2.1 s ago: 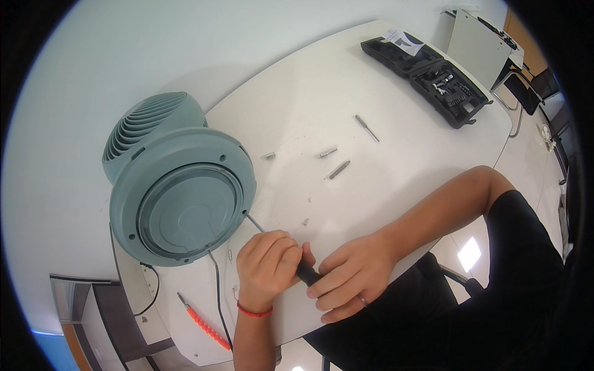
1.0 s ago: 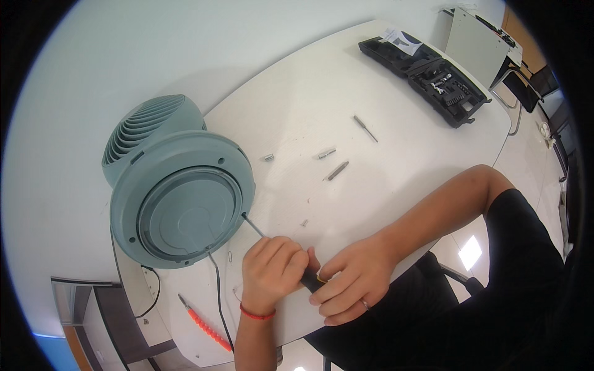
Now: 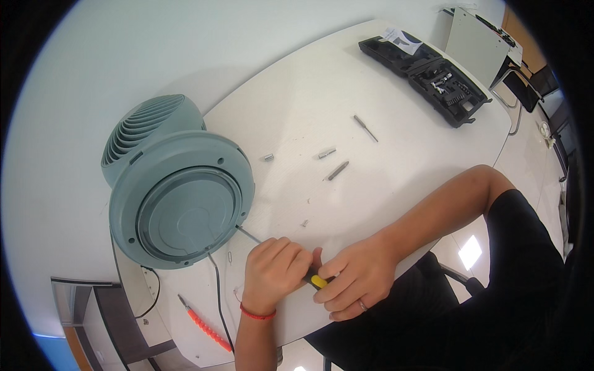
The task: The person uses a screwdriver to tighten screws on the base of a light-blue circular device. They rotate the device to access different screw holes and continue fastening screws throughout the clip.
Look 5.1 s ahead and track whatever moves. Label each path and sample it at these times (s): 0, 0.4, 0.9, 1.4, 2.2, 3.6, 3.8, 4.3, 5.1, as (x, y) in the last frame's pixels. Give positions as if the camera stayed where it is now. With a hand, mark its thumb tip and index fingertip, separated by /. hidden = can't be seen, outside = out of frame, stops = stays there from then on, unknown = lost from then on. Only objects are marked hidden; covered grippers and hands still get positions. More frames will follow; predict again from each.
left hand: (310, 250)/(299, 264) (310, 251)/(298, 263) (307, 260)/(300, 264) (313, 258)/(303, 270) (317, 263)/(304, 268) (310, 270)/(307, 264) (311, 271)/(309, 263) (311, 268)/(308, 262) (308, 265)/(308, 259)
right hand: (342, 312)/(337, 312) (336, 311)/(333, 312) (338, 314)/(332, 318) (340, 315)/(334, 322) (335, 310)/(323, 324) (326, 308)/(323, 313) (324, 302)/(326, 307) (326, 296)/(332, 295) (324, 298)/(331, 294)

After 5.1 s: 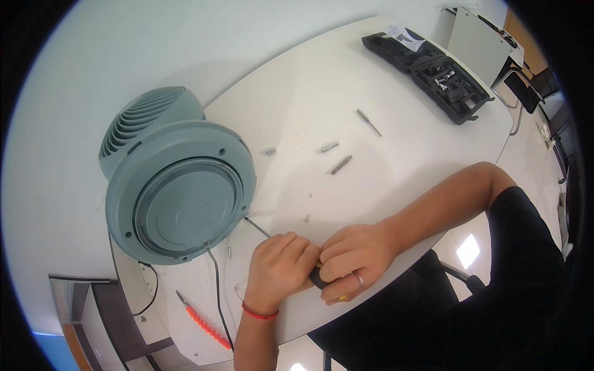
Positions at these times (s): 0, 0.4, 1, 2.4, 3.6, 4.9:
black and yellow screwdriver: (315, 275) (314, 277) (315, 279) (321, 277) (322, 278) (324, 283)
left hand: (310, 261)/(310, 255) (314, 248)/(305, 258) (313, 251)/(307, 260) (315, 261)/(313, 258) (317, 255)/(314, 258) (320, 255)/(317, 260)
right hand: (326, 294)/(334, 291) (328, 293)/(335, 293) (330, 291)/(336, 296) (334, 289)/(339, 293) (335, 289)/(342, 292) (332, 300)/(348, 290)

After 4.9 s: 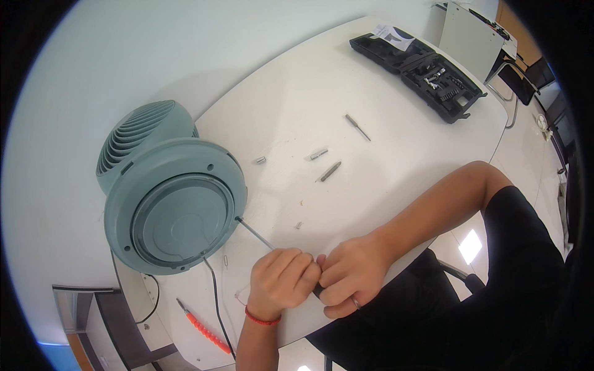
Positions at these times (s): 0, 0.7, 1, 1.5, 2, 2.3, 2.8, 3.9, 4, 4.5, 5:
black and yellow screwdriver: (316, 288) (309, 282) (307, 280) (311, 284) (313, 286) (310, 284) (307, 282) (302, 284) (303, 283) (307, 280) (307, 280)
left hand: (312, 261)/(309, 266) (308, 252)/(301, 264) (308, 250)/(300, 262) (309, 254)/(302, 267) (309, 261)/(304, 271) (309, 254)/(302, 266) (309, 251)/(301, 260) (304, 252)/(297, 259) (304, 253)/(298, 261) (307, 255)/(301, 259) (312, 263)/(305, 263)
right hand: (325, 304)/(341, 295) (318, 296)/(333, 289) (317, 295)/(330, 288) (320, 295)/(338, 289) (319, 297)/(341, 288) (317, 297)/(335, 288) (317, 299)/(332, 289) (326, 311)/(317, 321) (324, 309)/(318, 319) (321, 302)/(322, 304) (317, 299)/(331, 291)

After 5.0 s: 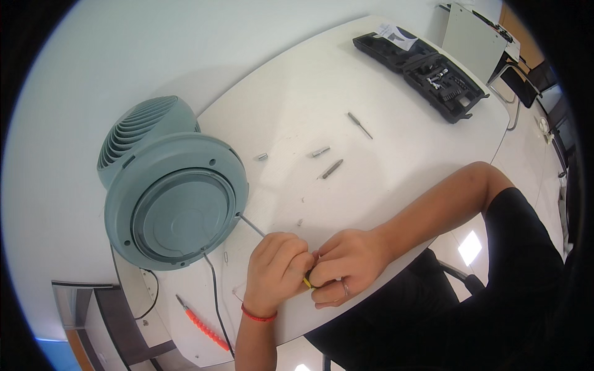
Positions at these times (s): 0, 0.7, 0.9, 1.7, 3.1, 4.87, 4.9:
right hand: (317, 297)/(331, 289) (336, 293)/(326, 305) (333, 293)/(325, 305) (326, 309)/(319, 299) (321, 296)/(315, 305) (323, 297)/(320, 297) (324, 294)/(319, 298)

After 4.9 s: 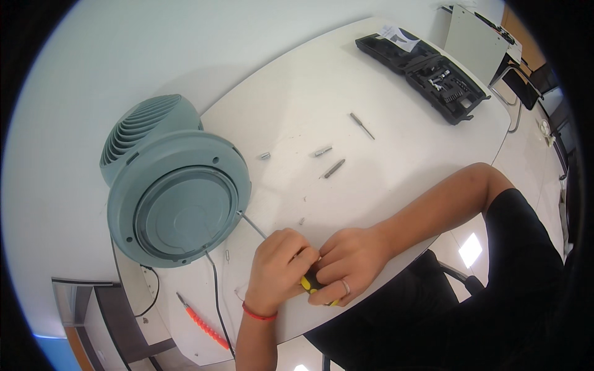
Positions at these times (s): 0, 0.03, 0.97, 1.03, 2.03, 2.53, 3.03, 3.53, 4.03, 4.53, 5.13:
left hand: (315, 266)/(310, 259) (314, 265)/(309, 259) (314, 266)/(306, 262) (314, 265)/(307, 261) (312, 261)/(313, 249) (311, 262)/(317, 250) (310, 261)/(311, 246) stops
right hand: (324, 296)/(321, 296) (325, 293)/(320, 297) (329, 299)/(334, 287) (329, 299)/(334, 286) (324, 305)/(320, 307) (329, 306)/(323, 316) (333, 313)/(324, 318) (328, 302)/(323, 311) (334, 308)/(323, 319) (333, 309)/(326, 312) (326, 304)/(327, 307)

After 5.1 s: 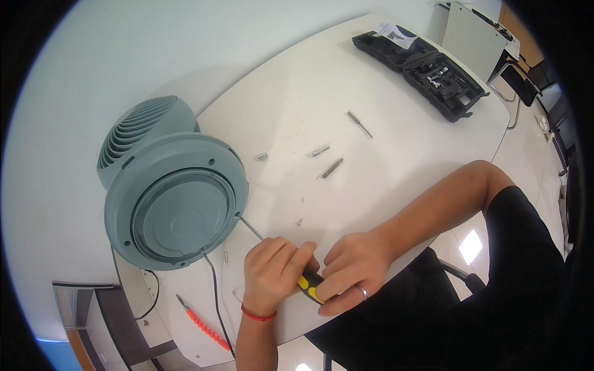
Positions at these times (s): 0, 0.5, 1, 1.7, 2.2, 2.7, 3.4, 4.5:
right hand: (326, 305)/(327, 308) (331, 311)/(323, 317) (322, 305)/(322, 303) (323, 307)/(316, 308) (323, 305)/(315, 313) (324, 303)/(321, 309) (322, 302)/(318, 302) (319, 297)/(313, 303)

